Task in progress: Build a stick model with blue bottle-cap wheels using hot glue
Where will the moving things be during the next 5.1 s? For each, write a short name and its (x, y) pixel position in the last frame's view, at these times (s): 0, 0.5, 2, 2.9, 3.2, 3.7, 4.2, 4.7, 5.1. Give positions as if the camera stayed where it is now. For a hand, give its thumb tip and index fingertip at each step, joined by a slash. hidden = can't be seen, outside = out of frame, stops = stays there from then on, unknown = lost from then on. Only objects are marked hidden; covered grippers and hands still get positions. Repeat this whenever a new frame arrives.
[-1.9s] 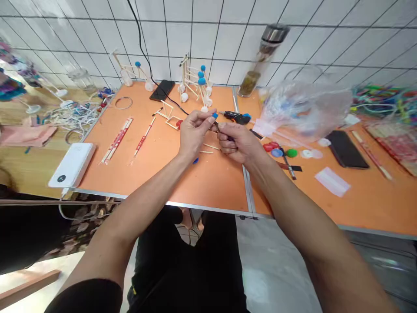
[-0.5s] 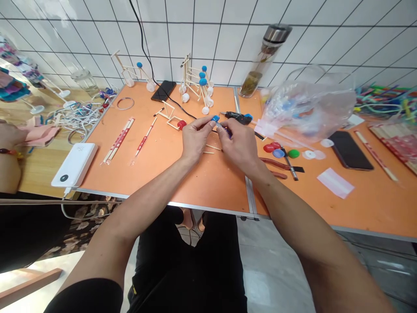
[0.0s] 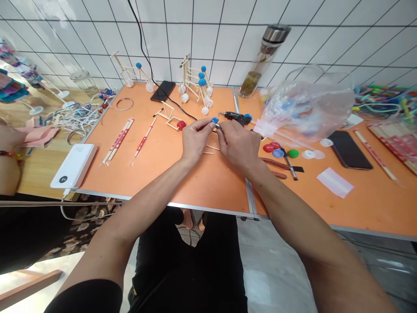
left hand: (218, 121)/(216, 118) (216, 120)/(215, 117) (220, 119)/(217, 115) (217, 119)/(216, 114) (215, 121)/(217, 117) (207, 117)/(206, 115) (211, 117)/(211, 115) (221, 119)/(218, 114) (218, 123)/(217, 119)

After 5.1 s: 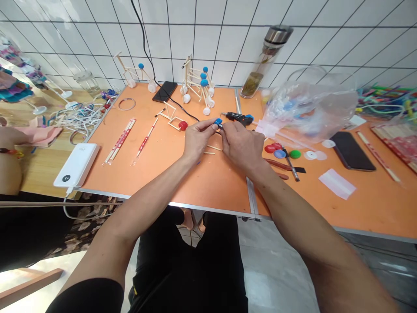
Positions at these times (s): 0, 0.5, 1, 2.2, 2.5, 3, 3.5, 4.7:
purple thread snips: (222, 129) (223, 127) (222, 131) (227, 132) (221, 128) (221, 129) (231, 131) (224, 132)
right hand: (220, 131)/(221, 136) (218, 124)/(225, 131) (218, 132)/(219, 133) (218, 127)/(220, 130) (216, 124)/(223, 132) (218, 131)/(221, 134) (221, 127)/(222, 132) (217, 126)/(220, 131)

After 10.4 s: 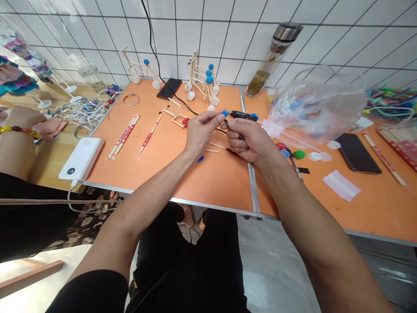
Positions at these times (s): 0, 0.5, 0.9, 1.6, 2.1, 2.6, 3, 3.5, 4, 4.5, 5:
blue bottle cap: (225, 113) (223, 115) (223, 113) (208, 107) (208, 107) (219, 113) (222, 115) stops
purple thread snips: (231, 128) (225, 124) (233, 132) (218, 164) stops
short wooden stick: (212, 150) (212, 150) (212, 150) (207, 150) (209, 141) (223, 119) (225, 118) (227, 117) (227, 119) (226, 121) (226, 117)
left hand: (228, 114)/(224, 112) (226, 116)/(223, 115) (226, 112)/(224, 111) (202, 101)/(206, 103) (201, 103)/(208, 103) (214, 109)/(219, 109) (216, 112)/(220, 110) (220, 110)/(222, 111) (223, 111)/(224, 113) (226, 113)/(225, 112) (226, 115)/(225, 112)
right hand: (220, 120)/(226, 129) (221, 127)/(223, 132) (222, 120)/(225, 127) (214, 145)/(213, 148) (217, 141)/(215, 143) (228, 124)/(224, 126) (229, 122)/(226, 125) (231, 120)/(227, 124) (231, 124)/(225, 126) (227, 119)/(225, 128) (224, 115)/(223, 123)

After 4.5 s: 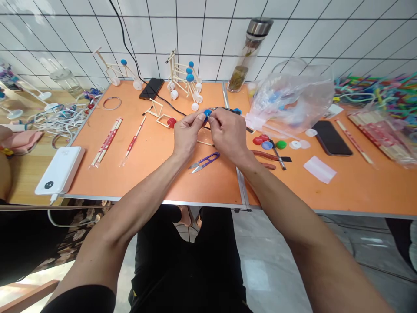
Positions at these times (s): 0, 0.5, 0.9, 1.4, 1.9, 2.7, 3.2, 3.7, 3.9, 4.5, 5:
left hand: (208, 111)/(207, 110) (208, 113)/(206, 110) (197, 108)/(199, 108) (197, 108)/(199, 102) (201, 106)/(201, 102) (206, 114)/(206, 110) (207, 114)/(207, 111) (209, 113)/(208, 111) stops
right hand: (209, 116)/(209, 125) (207, 113)/(207, 121) (209, 114)/(206, 116) (210, 115)/(208, 121) (215, 121)/(209, 122) (207, 114)/(207, 125) (206, 112)/(207, 124) unknown

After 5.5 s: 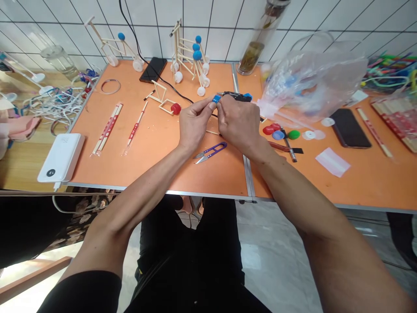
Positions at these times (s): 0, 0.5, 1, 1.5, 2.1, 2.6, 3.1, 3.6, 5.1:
blue bottle cap: (216, 99) (220, 99) (220, 101) (219, 96) (209, 92) (211, 93) (211, 91) (209, 90) (219, 97)
short wooden stick: hidden hidden hidden (222, 99) (230, 91) (231, 91) (226, 94) (227, 91) (224, 97)
left hand: (218, 99)/(218, 97) (222, 102)/(221, 97) (222, 103)/(222, 100) (214, 95)/(210, 87) (204, 91)/(203, 74) (205, 93)/(213, 82) (205, 92)/(212, 86) (203, 90)/(211, 87) (211, 94)/(215, 89)
right hand: (215, 105)/(218, 113) (217, 98)/(221, 113) (218, 97)/(220, 113) (218, 99)/(221, 111) (229, 88)/(227, 101) (234, 84)/(227, 100) (225, 92)/(227, 100) (228, 92)/(226, 96) (225, 98)/(223, 102)

